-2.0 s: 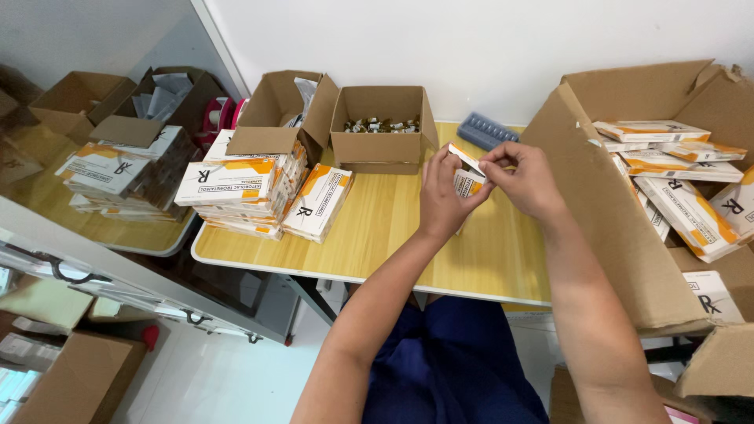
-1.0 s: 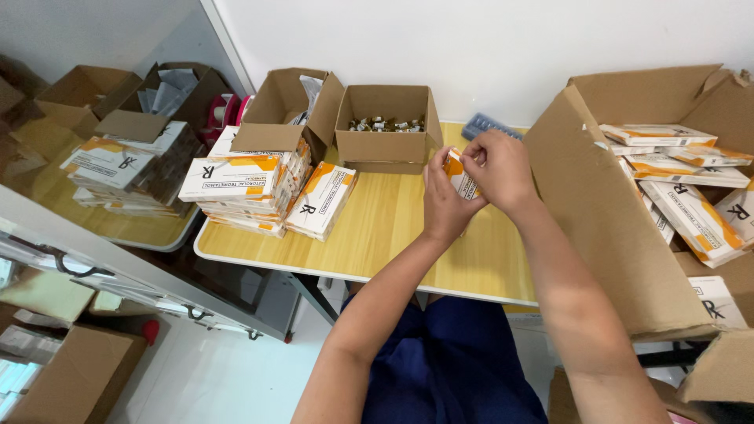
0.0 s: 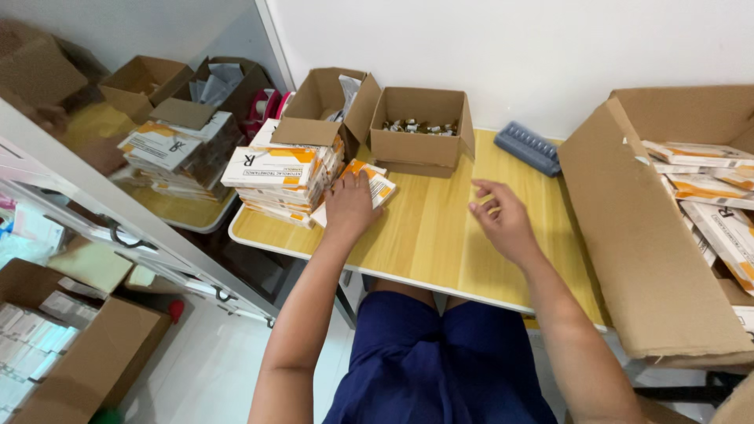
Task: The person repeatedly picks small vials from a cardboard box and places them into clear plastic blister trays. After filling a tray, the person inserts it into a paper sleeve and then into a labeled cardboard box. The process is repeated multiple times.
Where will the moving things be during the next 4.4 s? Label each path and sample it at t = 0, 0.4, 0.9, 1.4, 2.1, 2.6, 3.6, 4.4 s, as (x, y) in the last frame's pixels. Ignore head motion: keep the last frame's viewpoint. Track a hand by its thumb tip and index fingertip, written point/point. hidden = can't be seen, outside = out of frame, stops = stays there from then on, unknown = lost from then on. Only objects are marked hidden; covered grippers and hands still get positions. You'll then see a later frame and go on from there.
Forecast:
white and orange Rx medicine carton: hidden hidden hidden (694, 240) (494, 185) (454, 222) (509, 204) (509, 204)
stack of bluish plastic trays: (528, 148) (528, 148) (528, 148) (528, 148) (528, 148) (529, 157) (515, 170) (515, 161)
clear plastic blister tray: hidden hidden hidden hidden hidden hidden (514, 169) (543, 107)
left hand: (382, 214)/(360, 169) (372, 191)/(348, 170) (596, 245)/(615, 200) (695, 303)/(693, 278) (475, 190)/(473, 172) (445, 254)/(445, 219) (516, 206)/(510, 181) (522, 193)/(512, 168)
right hand: (472, 207)/(473, 184) (449, 212)/(447, 197) (659, 102)/(666, 100) (729, 291)/(751, 229) (531, 190)/(534, 168) (538, 168)/(536, 168) (519, 175)/(523, 173) (570, 103)/(564, 109)

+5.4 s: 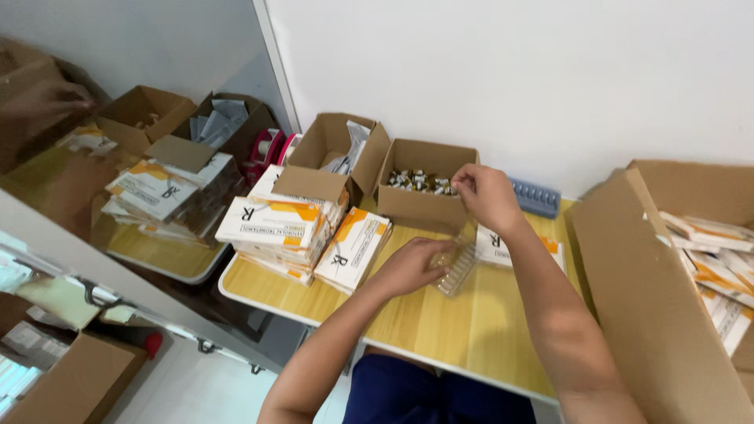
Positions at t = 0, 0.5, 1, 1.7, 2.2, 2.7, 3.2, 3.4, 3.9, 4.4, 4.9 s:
clear plastic blister tray: (455, 261) (442, 273) (442, 273) (442, 273) (442, 273) (442, 273) (442, 283) (445, 282) stops
small amber vial with white label: hidden hidden hidden hidden (459, 216) (445, 278) (428, 295) (427, 301) (421, 291) stops
small amber vial with white label: hidden hidden hidden hidden (437, 164) (429, 259) (427, 251) (434, 255) (413, 239) (421, 260) (427, 284)
left hand: (448, 268)/(457, 241) (412, 169)/(414, 170) (416, 175)/(416, 177) (414, 174)/(415, 173) (430, 157)/(427, 159) (424, 249)/(423, 254) (428, 246)/(425, 250) (427, 244)/(426, 247) (404, 233)/(405, 237) (423, 266)/(415, 256) (420, 291)/(417, 276)
right hand: (457, 184)/(458, 182) (439, 185)/(432, 174) (439, 182)/(441, 182) (447, 168)/(445, 165) (474, 207)/(477, 209) (450, 267)/(452, 271) (434, 291)/(434, 289) (431, 298)/(431, 292) (418, 294)/(427, 284) (423, 274)/(426, 266) (429, 288)/(428, 283)

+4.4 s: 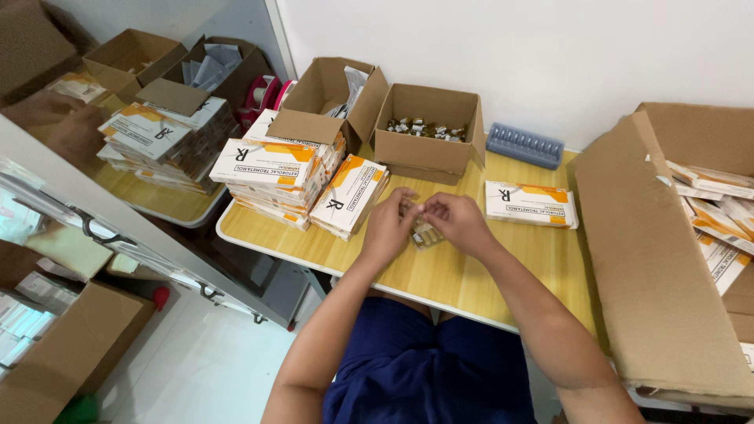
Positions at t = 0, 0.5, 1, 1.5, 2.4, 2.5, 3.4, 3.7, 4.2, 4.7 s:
small amber vial with white label: (419, 208) (425, 232) (429, 237) (426, 227) stops
small amber vial with white label: hidden hidden hidden hidden hidden hidden (426, 178) (436, 184) (438, 215) (436, 222)
left hand: (421, 209)/(413, 201) (417, 235)/(415, 221) (421, 237)/(418, 225) (421, 122)/(420, 113) (414, 118)/(413, 120) (413, 111)/(414, 112) (421, 182)/(426, 179) (430, 188)/(431, 186) (436, 230)/(429, 208) (434, 221)/(429, 212)
right hand: (421, 218)/(424, 212) (427, 233)/(426, 228) (434, 239)/(434, 237) (442, 130)/(442, 126) (438, 123)/(438, 127) (438, 123)/(438, 121) (436, 211)/(438, 206) (442, 202)/(443, 196) (443, 219)/(446, 214) (440, 215)/(448, 213)

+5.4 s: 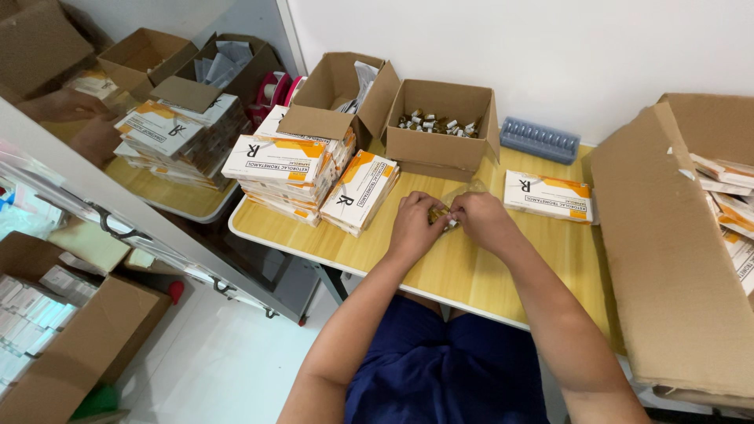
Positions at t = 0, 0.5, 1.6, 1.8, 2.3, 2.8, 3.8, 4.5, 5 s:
small amber vial with white label: hidden hidden hidden hidden hidden (464, 107) (456, 216) stops
small amber vial with white label: hidden hidden hidden hidden hidden (432, 63) (456, 194) (458, 211) (463, 212)
left hand: (449, 219)/(439, 207) (446, 220)/(438, 206) (440, 179)/(436, 167) (430, 112)/(430, 107) (430, 120)/(430, 121) (441, 61)/(440, 61) (454, 203)/(452, 170) (455, 214)/(448, 192) (440, 128)/(438, 115)
right hand: (452, 215)/(454, 213) (452, 222)/(450, 218) (452, 190)/(456, 187) (462, 122)/(460, 121) (450, 121)/(449, 125) (466, 85)/(465, 92) (458, 194)/(457, 187) (464, 213)/(464, 209) (464, 149)/(465, 146)

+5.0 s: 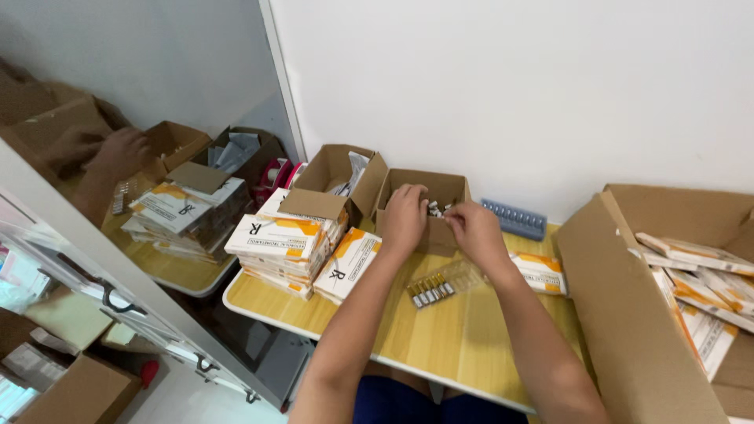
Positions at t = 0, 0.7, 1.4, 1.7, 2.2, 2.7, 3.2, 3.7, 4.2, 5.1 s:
small amber vial with white label: hidden hidden hidden hidden (463, 222) (459, 282) stops
small amber vial with white label: hidden hidden (441, 161) (440, 212) (422, 228) (444, 242) (450, 253) (470, 278) (463, 285) (466, 288)
left hand: (426, 204)/(424, 192) (420, 203)/(416, 199) (439, 166)/(437, 170) (439, 220)/(446, 224) (419, 236)/(429, 242) (440, 248)/(446, 259) (445, 256)/(450, 268) (454, 261)/(454, 264) (450, 260)/(453, 264) (415, 195)/(415, 196)
right hand: (448, 222)/(449, 219) (432, 203)/(433, 204) (424, 200)/(423, 200) (427, 209)/(425, 208) (463, 229)/(464, 220) (458, 288)/(461, 283) (465, 273)/(462, 271) (469, 284)/(473, 274) (474, 294)/(468, 296) (435, 193)/(435, 196)

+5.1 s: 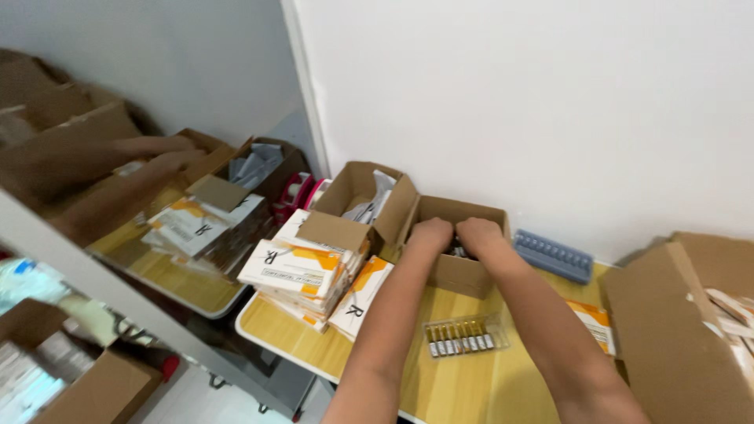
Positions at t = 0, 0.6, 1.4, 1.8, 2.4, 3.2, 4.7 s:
white and orange Rx medicine carton: (580, 325) (580, 325) (580, 325) (580, 325) (580, 325) (574, 341) (585, 360)
clear plastic blister tray: (465, 336) (465, 336) (481, 342) (484, 346) (489, 349) (496, 390) (494, 382)
small amber vial with white label: hidden (462, 255) outside outside stops
small amber vial with white label: hidden hidden (489, 335) (496, 345) (515, 359) (533, 398) (533, 398)
left hand: (443, 235)/(443, 235) (453, 208)/(447, 209) (473, 312)/(469, 324) (482, 320)/(475, 327) (491, 327)/(485, 330) (521, 371)/(510, 369) (480, 299)/(488, 293)
right hand: (466, 235)/(465, 238) (476, 237)/(473, 232) (502, 355)/(503, 348) (505, 346)/(507, 335) (510, 355)/(513, 351) (528, 356)/(560, 309) (529, 342)/(523, 309)

